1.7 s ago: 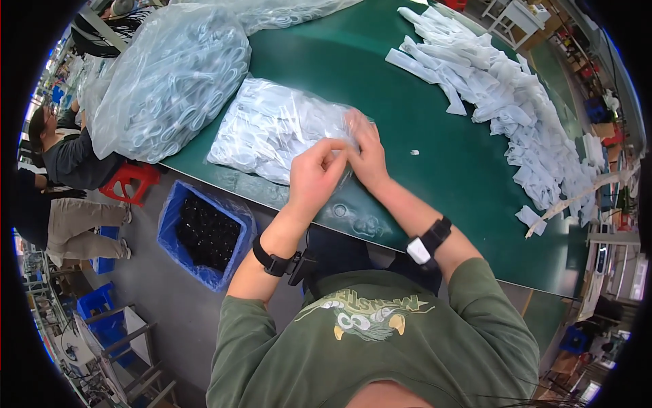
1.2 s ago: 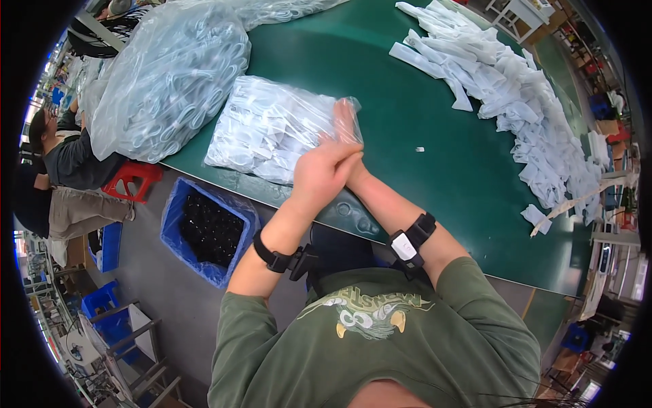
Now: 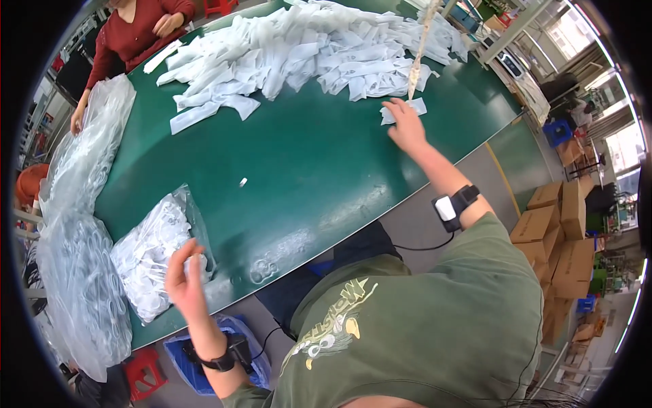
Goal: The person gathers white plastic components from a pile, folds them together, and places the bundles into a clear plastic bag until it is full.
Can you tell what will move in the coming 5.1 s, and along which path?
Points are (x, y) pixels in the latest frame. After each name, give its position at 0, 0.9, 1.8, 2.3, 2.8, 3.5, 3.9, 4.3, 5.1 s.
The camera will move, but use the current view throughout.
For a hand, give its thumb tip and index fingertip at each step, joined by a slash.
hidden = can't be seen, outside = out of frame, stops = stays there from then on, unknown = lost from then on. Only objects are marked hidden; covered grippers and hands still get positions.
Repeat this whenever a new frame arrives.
bundle of white plastic components: (403, 110) (303, 187) (300, 174) (300, 176) (293, 178) (274, 178) (270, 188) (254, 202) (274, 196)
left hand: (190, 257)/(187, 242) (293, 214)/(286, 196) (291, 217)/(288, 193) (291, 218)/(289, 199) (292, 219)/(290, 200) (291, 220)/(286, 181) (290, 218)/(273, 163) (293, 212)/(267, 159) (279, 190)/(268, 170)
right hand: (386, 125)/(378, 109) (347, 103)/(346, 100) (346, 101)/(362, 92) (309, 160)/(298, 150) (304, 113)/(305, 108) (300, 149)/(290, 139) (285, 170)/(277, 139) (303, 204)/(268, 172) (295, 178)/(298, 135)

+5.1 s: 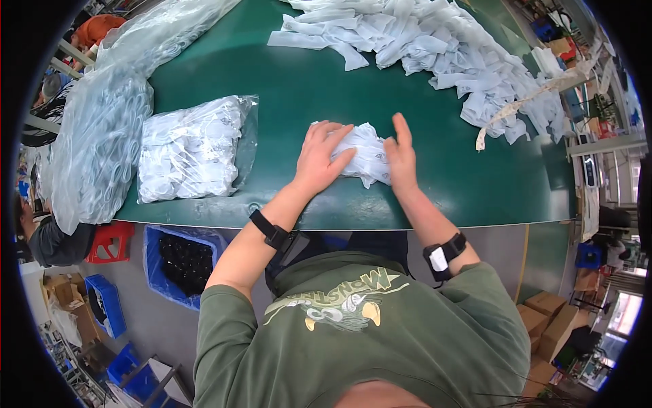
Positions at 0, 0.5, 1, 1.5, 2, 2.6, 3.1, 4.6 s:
bundle of white plastic components: (359, 154) (344, 152) (303, 137) (209, 162) hidden hidden hidden hidden
bundle of white plastic components: hidden hidden hidden hidden hidden (349, 122) (346, 172) (348, 185)
left hand: (348, 151)/(349, 126) (339, 147)/(334, 127) (227, 162)/(212, 156) (219, 175)/(217, 176) (224, 197)/(221, 196) (300, 199)/(298, 195) (335, 190)/(333, 163) (332, 207)/(347, 173)
right hand: (371, 149)/(393, 114) (356, 173)/(336, 138) (326, 164)/(312, 134) (228, 175)/(217, 146) (201, 187)/(185, 158) (363, 142)/(366, 132) (376, 162)/(379, 144) (363, 150)/(364, 141)

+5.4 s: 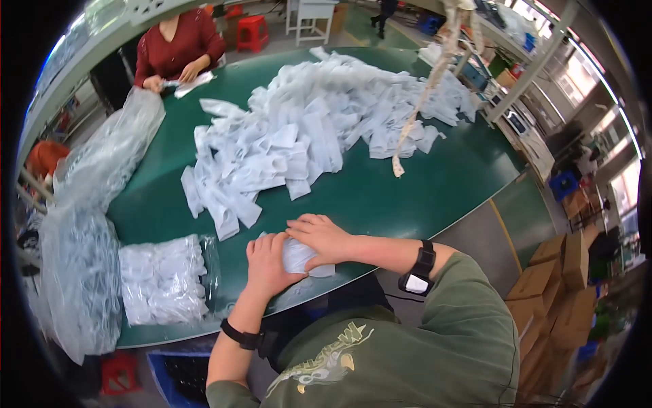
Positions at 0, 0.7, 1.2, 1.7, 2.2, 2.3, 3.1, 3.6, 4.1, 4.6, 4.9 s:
clear plastic bag of white components: (166, 279) (166, 279) (166, 279) (157, 280) (154, 282) (152, 281) (167, 280) (165, 289) (167, 281) (126, 282) (145, 276)
bundle of white plastic components: (300, 255) (289, 234) (283, 242) (190, 263) (164, 260) hidden hidden hidden hidden hidden hidden
left hand: (304, 276)/(287, 237) (312, 270)/(290, 247) (270, 285)/(258, 270) (170, 270)/(167, 269) (177, 270)/(175, 268) (181, 269)/(177, 267) (215, 311)/(216, 321) (220, 319)/(223, 327) (224, 321)/(229, 330) (98, 332)/(112, 340) (74, 308)/(84, 328)
right hand: (306, 265)/(293, 234) (303, 250)/(289, 213) (306, 254)/(276, 223) (209, 280)/(183, 254) (180, 270)/(163, 250) (184, 266)/(169, 246) (213, 235)/(205, 225) (189, 310)/(152, 301) (205, 270)/(168, 249) (125, 198)/(137, 196) (119, 171)/(130, 178)

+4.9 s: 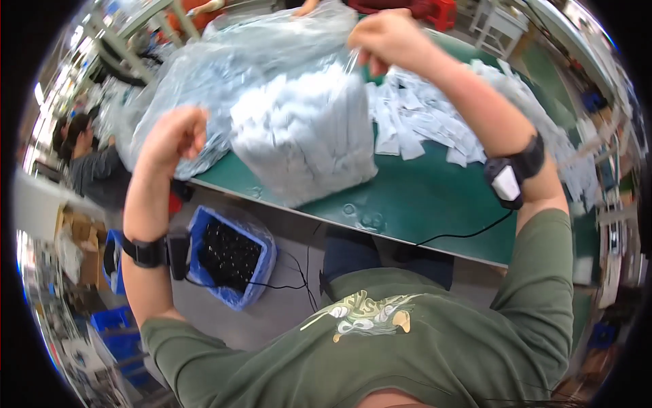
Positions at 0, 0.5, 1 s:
clear plastic bag of white components: (304, 135) (526, 179) (606, 232)
left hand: (201, 116)/(196, 138) (400, 62)/(381, 82) (616, 194)/(612, 197)
right hand: (351, 44)/(352, 55) (563, 168)/(549, 166) (629, 235)/(626, 234)

